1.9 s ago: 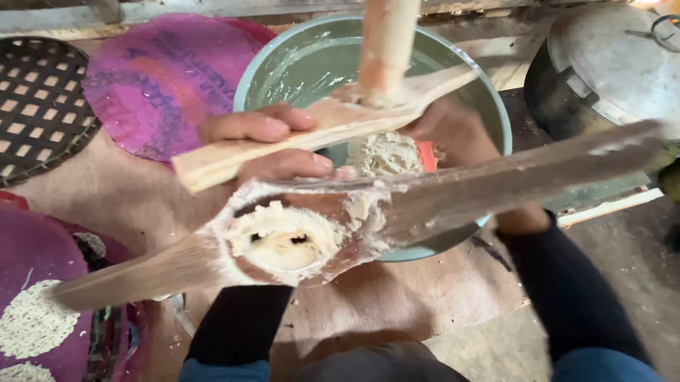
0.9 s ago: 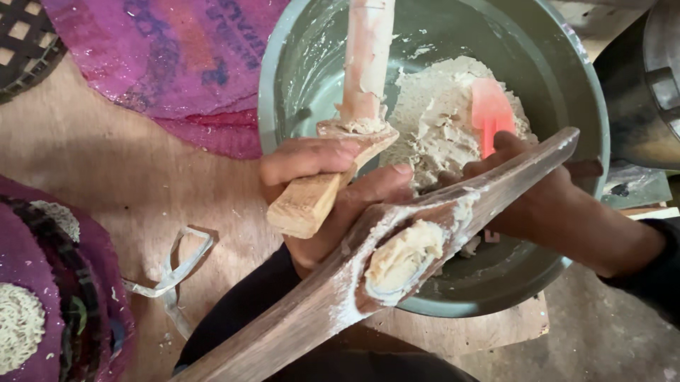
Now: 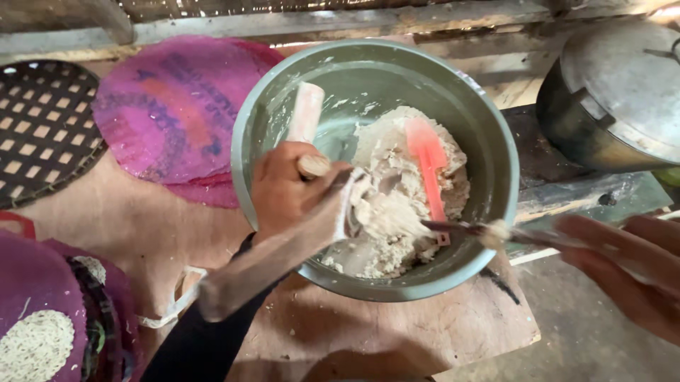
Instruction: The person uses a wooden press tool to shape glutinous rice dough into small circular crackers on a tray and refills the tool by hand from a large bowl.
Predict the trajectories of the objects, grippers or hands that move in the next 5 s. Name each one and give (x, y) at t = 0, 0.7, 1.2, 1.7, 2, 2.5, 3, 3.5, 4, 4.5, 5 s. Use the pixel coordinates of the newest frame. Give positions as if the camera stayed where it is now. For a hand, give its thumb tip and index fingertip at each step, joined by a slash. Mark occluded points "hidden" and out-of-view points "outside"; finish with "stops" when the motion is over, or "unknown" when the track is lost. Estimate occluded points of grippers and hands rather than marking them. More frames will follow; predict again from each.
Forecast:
dark wooden press barrel with handles: (345, 207) (363, 194) (375, 203) (349, 193) (332, 184) (33, 314) outside outside outside outside outside
light wooden T-shaped plunger: (306, 143) (322, 149) (330, 156) (305, 156) (284, 151) (282, 258) (233, 368) outside outside outside outside
dark metal knife: (499, 233) (492, 217) (457, 234) (427, 209) (420, 243) (469, 212) (321, 325) hidden hidden hidden hidden
left hand: (345, 174)/(324, 162) (371, 206)/(355, 168) (381, 200)/(376, 166) (367, 175)/(348, 160) (334, 167)/(289, 162) (165, 247)/(143, 213) outside outside outside outside outside
right hand: (566, 257)/(558, 224) (559, 266)/(565, 243) (482, 231)/(444, 204) (459, 245)/(458, 223) (455, 271)/(449, 245) (404, 208)/(411, 205) outside/(244, 310) outside outside/(49, 350) (37, 289)/(91, 305) outside/(46, 357)

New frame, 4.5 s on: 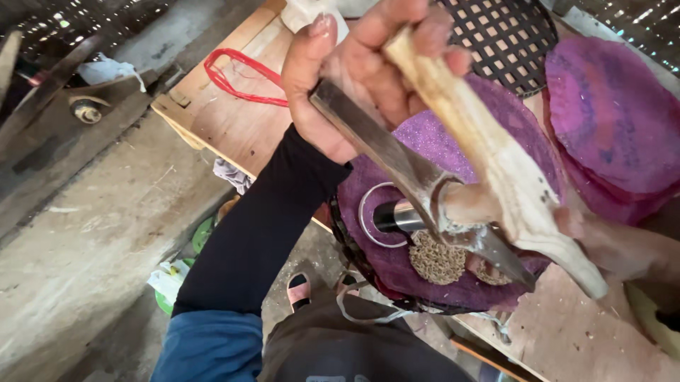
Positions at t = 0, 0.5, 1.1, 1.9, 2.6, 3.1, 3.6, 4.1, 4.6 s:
dark wooden press barrel with handles: (438, 204) (409, 201) (418, 195) (409, 197) (371, 148) (334, 146) (334, 141) (381, 163) (491, 238)
light wooden T-shaped plunger: (510, 186) (464, 191) (463, 191) (445, 187) (442, 136) (392, 122) (374, 114) (434, 202) outside
white ring mold: (389, 214) (389, 214) (389, 214) (389, 214) (389, 214) (384, 213) (424, 198) hidden hidden
left hand: (309, 20)/(409, 32) (292, 40)/(331, 70) (306, 59)/(320, 91) (286, 55)/(307, 75) (430, 184)/(430, 142) (405, 175)/(394, 127) (398, 166)/(387, 121) (434, 195)/(443, 161) (479, 250)/(506, 228)
right hand: (570, 218)/(521, 236) (514, 217)/(485, 245) (504, 215)/(510, 237) (470, 209)/(483, 242) (422, 234)/(410, 213) (397, 246)/(387, 184) (433, 220)/(429, 174) (628, 131)/(576, 130) outside

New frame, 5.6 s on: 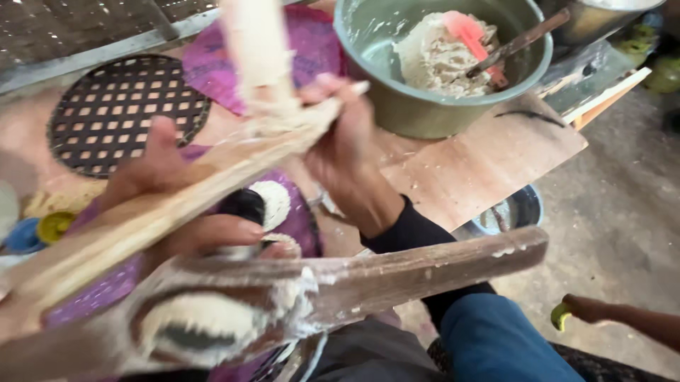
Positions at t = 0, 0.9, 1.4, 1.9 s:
dark wooden press barrel with handles: (202, 318) (405, 76) (424, 79) (427, 82)
light wooden T-shaped plunger: (266, 133) outside (370, 4) (375, 25)
dark metal knife: (515, 45) (502, 72) (472, 113) (466, 102)
left hand: (338, 261)/(325, 218) (400, 55)/(380, 25) (390, 44)/(372, 19) (415, 69)/(422, 54)
right hand: (326, 79)/(330, 91) (533, 52)/(542, 59) (492, 100)/(495, 97) (489, 95)/(496, 93)

